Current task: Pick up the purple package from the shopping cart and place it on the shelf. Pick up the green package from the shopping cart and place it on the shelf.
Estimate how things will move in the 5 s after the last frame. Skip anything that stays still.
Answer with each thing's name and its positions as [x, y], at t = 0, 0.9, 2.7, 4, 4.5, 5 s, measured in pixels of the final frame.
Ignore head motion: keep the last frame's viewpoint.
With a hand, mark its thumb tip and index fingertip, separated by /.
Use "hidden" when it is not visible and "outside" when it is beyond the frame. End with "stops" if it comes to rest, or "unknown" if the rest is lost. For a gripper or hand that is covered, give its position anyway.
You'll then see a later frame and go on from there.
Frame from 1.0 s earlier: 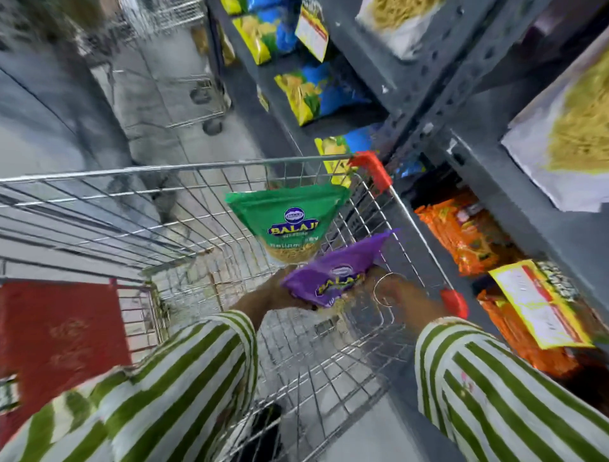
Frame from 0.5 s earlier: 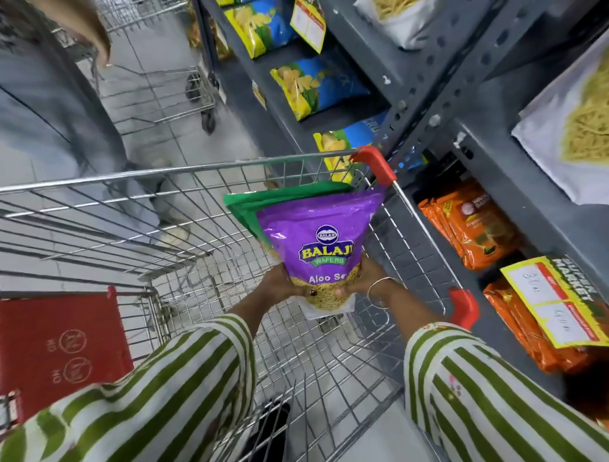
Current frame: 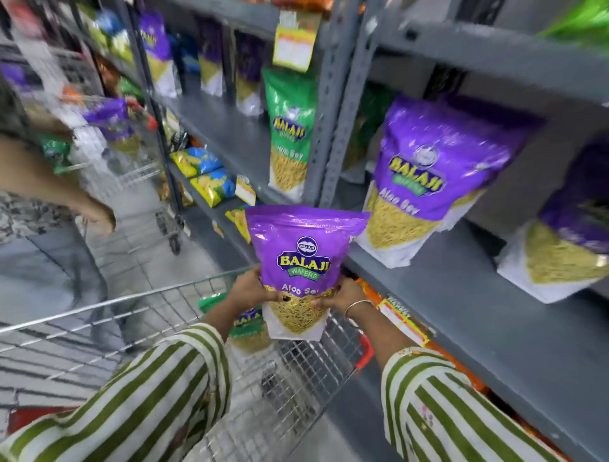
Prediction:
purple Balaji Aloo Sev pouch: [302, 271] outside hidden outside stops
green Balaji Ratlami Sev pouch: [243, 324] hidden [250, 319] [583, 322] outside outside
left hand: [284, 305]/[276, 280] [489, 283]/[492, 245] [244, 348]/[232, 335] [506, 356]/[492, 313] outside outside
right hand: [308, 308]/[320, 287] [534, 301]/[554, 288] [268, 339]/[273, 327] [564, 380]/[570, 339] outside outside

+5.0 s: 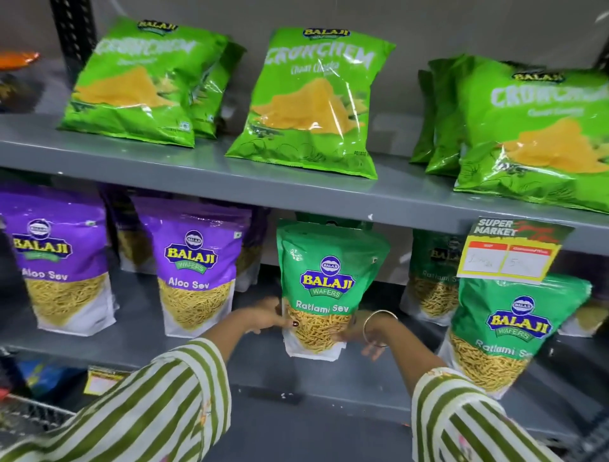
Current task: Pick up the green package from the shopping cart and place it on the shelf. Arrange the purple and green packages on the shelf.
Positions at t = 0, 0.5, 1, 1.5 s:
purple Balaji Aloo Sev pouch: [192, 267] [165, 264] [137, 275] [123, 276]
left hand: [294, 324]/[287, 310] [169, 312]/[160, 292] [177, 317]/[168, 295] [171, 315]/[160, 294]
right hand: [330, 342]/[342, 334] [215, 318]/[240, 304] [195, 321]/[221, 296] [189, 320]/[221, 298]

